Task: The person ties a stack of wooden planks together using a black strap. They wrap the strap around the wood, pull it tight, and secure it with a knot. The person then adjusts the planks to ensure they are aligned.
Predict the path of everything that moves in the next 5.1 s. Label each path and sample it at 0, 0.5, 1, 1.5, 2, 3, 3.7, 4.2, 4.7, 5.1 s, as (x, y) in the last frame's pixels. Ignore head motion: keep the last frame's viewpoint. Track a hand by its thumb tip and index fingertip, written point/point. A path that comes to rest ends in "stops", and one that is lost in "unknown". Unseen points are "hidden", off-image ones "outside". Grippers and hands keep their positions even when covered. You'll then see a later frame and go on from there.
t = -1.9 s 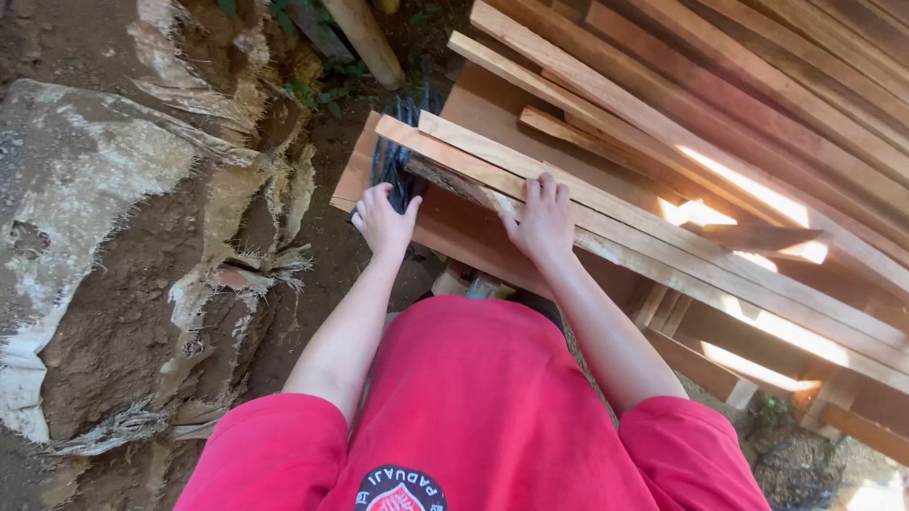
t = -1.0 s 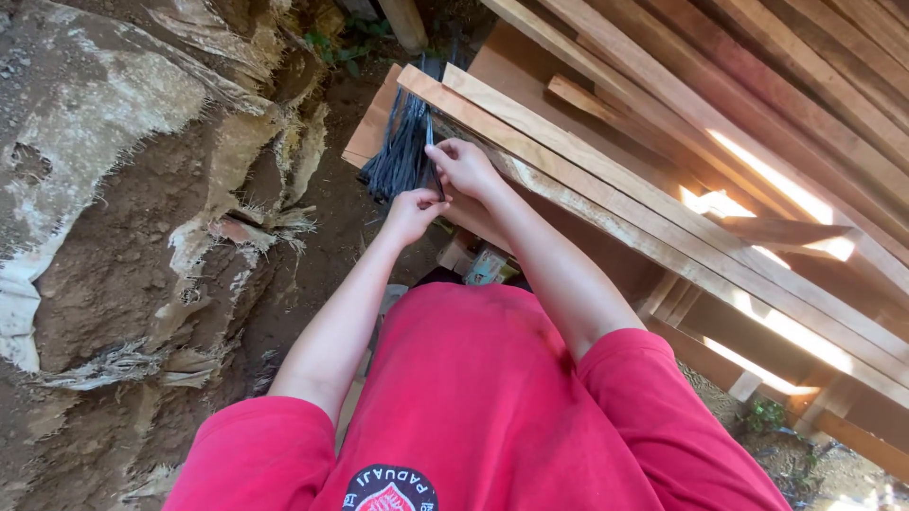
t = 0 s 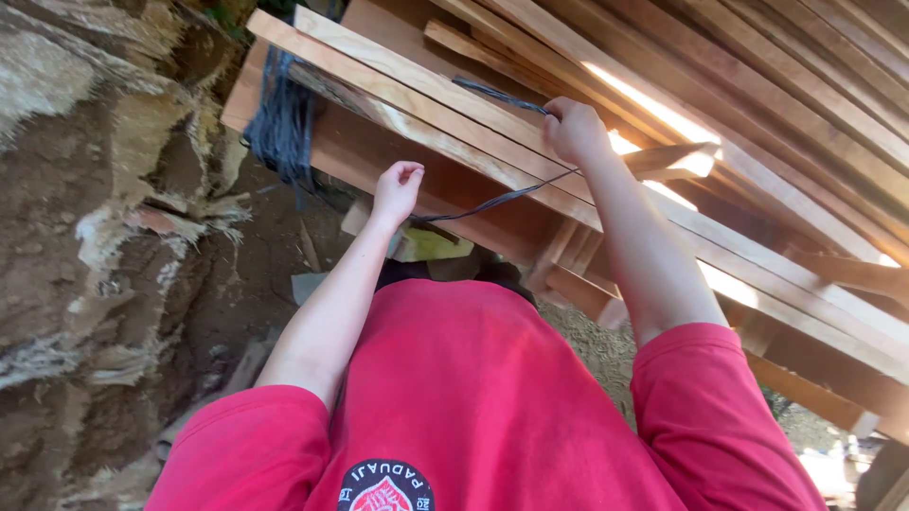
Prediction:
black plastic strap: (547, 182) (576, 199) (571, 196) (555, 232) (569, 217) (549, 177) (556, 165) (602, 169) (554, 135) (550, 147)
left hand: (418, 174)/(421, 171) (487, 196)/(513, 201) (493, 180)/(516, 167) (510, 211)/(513, 206) (516, 216)/(513, 212) (528, 243)/(534, 233) (555, 222)/(559, 219) (585, 205)/(585, 212) (579, 181)/(585, 182) (583, 172)/(587, 184)
right hand: (553, 120)/(546, 118) (559, 123)/(561, 137) (557, 106)/(557, 128) (567, 155)/(565, 139) (600, 198)/(597, 192) (597, 152)/(596, 152) (583, 142)/(576, 149) (612, 130)/(597, 131) (590, 154)/(577, 167) (591, 180)/(566, 163)

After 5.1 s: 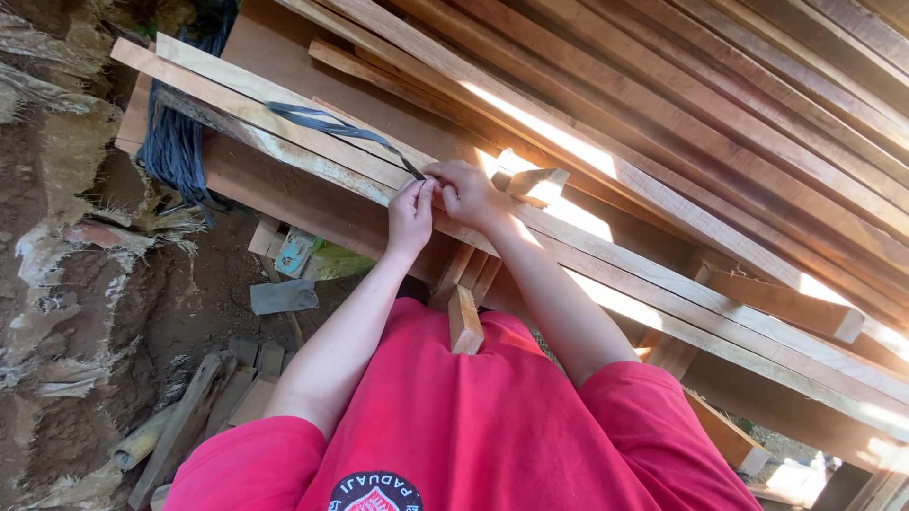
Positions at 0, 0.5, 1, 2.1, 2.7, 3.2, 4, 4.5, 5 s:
black plastic strap: (398, 156) (416, 163) (379, 171) (424, 149) (431, 163) (433, 155) (417, 132) (449, 161) (446, 162)
left hand: (431, 181)/(442, 193) (428, 231)/(438, 238) (461, 154)/(465, 157) (450, 157)/(455, 166) (456, 170)/(453, 163) (444, 163)/(442, 153) (460, 147)/(455, 145) (421, 113)/(417, 98) (447, 148)/(453, 156)
right hand: (452, 188)/(423, 172) (452, 154)/(447, 151) (453, 170)/(452, 171) (454, 155)/(452, 172) (455, 149)/(453, 161) (449, 163)/(446, 153) (454, 162)/(449, 158) (453, 154)/(453, 173) (455, 151)/(451, 168)

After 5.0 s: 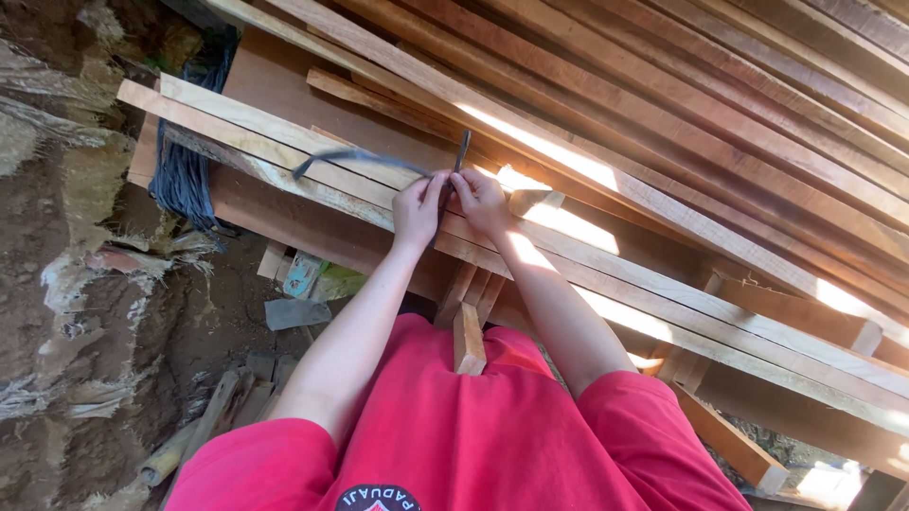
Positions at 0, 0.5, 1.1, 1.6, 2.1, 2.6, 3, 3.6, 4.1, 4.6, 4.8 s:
black plastic strap: (445, 187) (438, 188) (440, 192) (444, 196) (443, 196) (436, 202) (442, 204) (435, 204) (439, 197) (426, 214) (441, 213)
left hand: (444, 175)/(452, 182) (452, 192)/(449, 189) (441, 194)/(443, 191) (442, 194)/(442, 189) (442, 191)/(442, 186) (439, 191)/(439, 187) (438, 189)/(440, 186) (432, 183)/(435, 183) (430, 180)/(434, 184) (440, 207)/(453, 205) (442, 215)/(446, 227)
right hand: (453, 176)/(450, 193) (453, 176)/(459, 174) (452, 200)/(446, 184) (459, 198)/(454, 167) (452, 202)/(450, 187) (442, 206)/(445, 198) (453, 207)/(446, 195) (453, 204)/(436, 198) (451, 204)/(443, 185) (456, 168)/(460, 190) (457, 169)/(460, 189)

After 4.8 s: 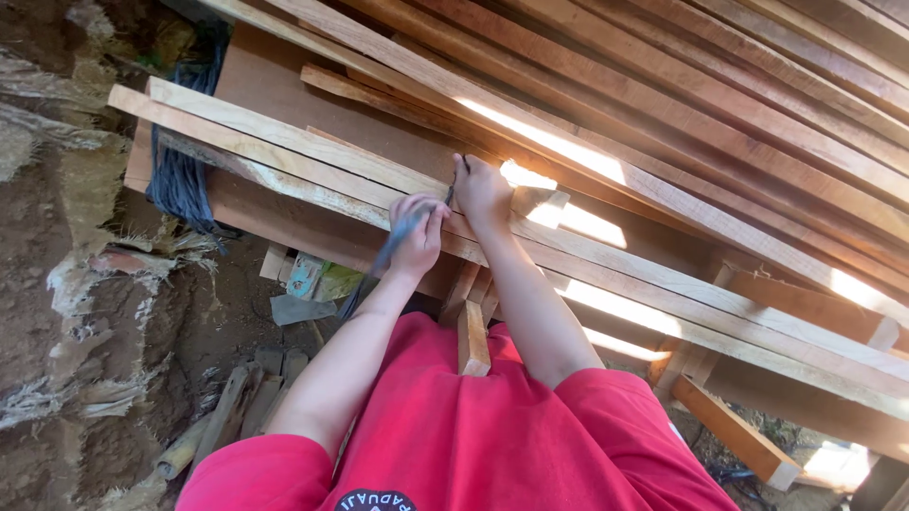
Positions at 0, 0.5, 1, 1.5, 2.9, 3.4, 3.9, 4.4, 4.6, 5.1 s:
black plastic strap: (443, 203) (466, 167) (456, 183) (451, 178) (448, 170) (453, 169) (452, 178) (441, 171) (435, 169) (427, 199)
left hand: (444, 205)/(447, 218) (466, 188)/(454, 213) (452, 212)/(445, 238) (447, 198)/(443, 226) (444, 198)/(441, 226) (450, 195)/(443, 225) (452, 199)/(443, 229) (443, 193)/(441, 221) (437, 182)/(441, 211) (445, 199)/(432, 195)
right hand: (459, 157)/(462, 178) (477, 154)/(480, 175) (467, 156)/(470, 174) (467, 151)/(469, 171) (457, 150)/(464, 171) (462, 147)/(469, 167) (455, 180)/(461, 185) (449, 181)/(450, 184) stops

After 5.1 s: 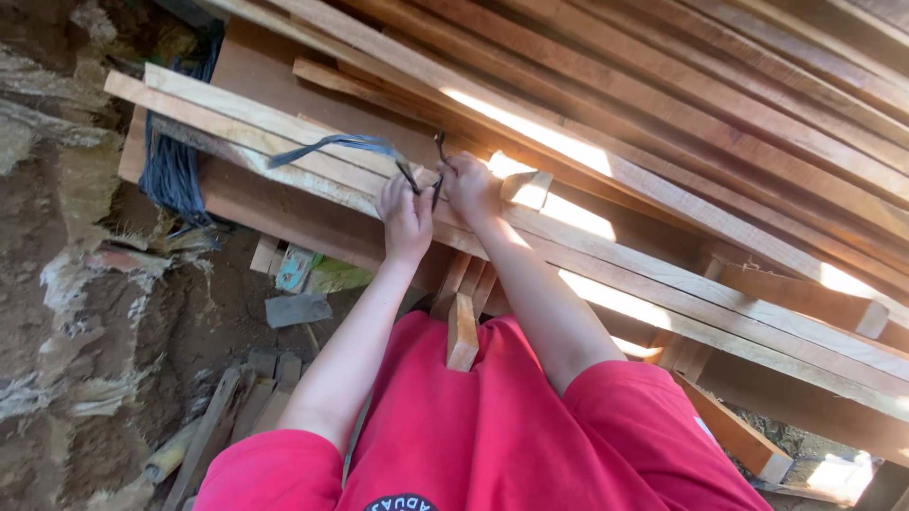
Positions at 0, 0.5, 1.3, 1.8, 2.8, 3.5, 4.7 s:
black plastic strap: (419, 187) (428, 201) (433, 168) (427, 152) (438, 171) (444, 167) (443, 156)
left hand: (435, 186)/(422, 182) (432, 215)/(416, 193) (443, 184)/(443, 206) (432, 160)/(438, 189) (450, 127)/(449, 147) (438, 169)/(434, 174) (442, 158)/(446, 165)
right hand: (440, 165)/(443, 174) (439, 165)/(444, 174) (437, 164)/(440, 163) (442, 163)/(443, 170) (441, 159)/(433, 164) (446, 155)/(439, 158) (449, 167)/(440, 148)

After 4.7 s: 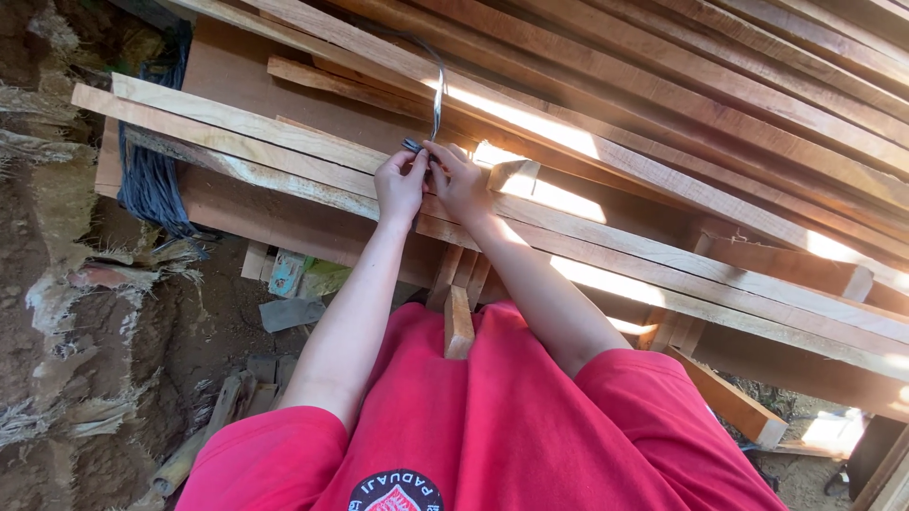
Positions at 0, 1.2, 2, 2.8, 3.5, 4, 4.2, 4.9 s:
black plastic strap: (426, 150) (425, 158) (435, 178) (433, 165) (432, 159) (435, 161) (433, 183) (448, 194)
left hand: (426, 153)/(430, 160) (426, 148)/(428, 154) (441, 134)/(440, 133) (432, 118)/(440, 125) (436, 113)/(436, 117) (442, 98)/(445, 112) (438, 128)/(428, 99) (460, 220)/(450, 173)
right hand: (433, 162)/(424, 143) (428, 169)/(434, 162) (444, 195)/(448, 196) (456, 169)/(444, 184) (447, 175)/(437, 180) (446, 187)/(440, 175) (467, 215)/(470, 191) (474, 269)/(490, 215)

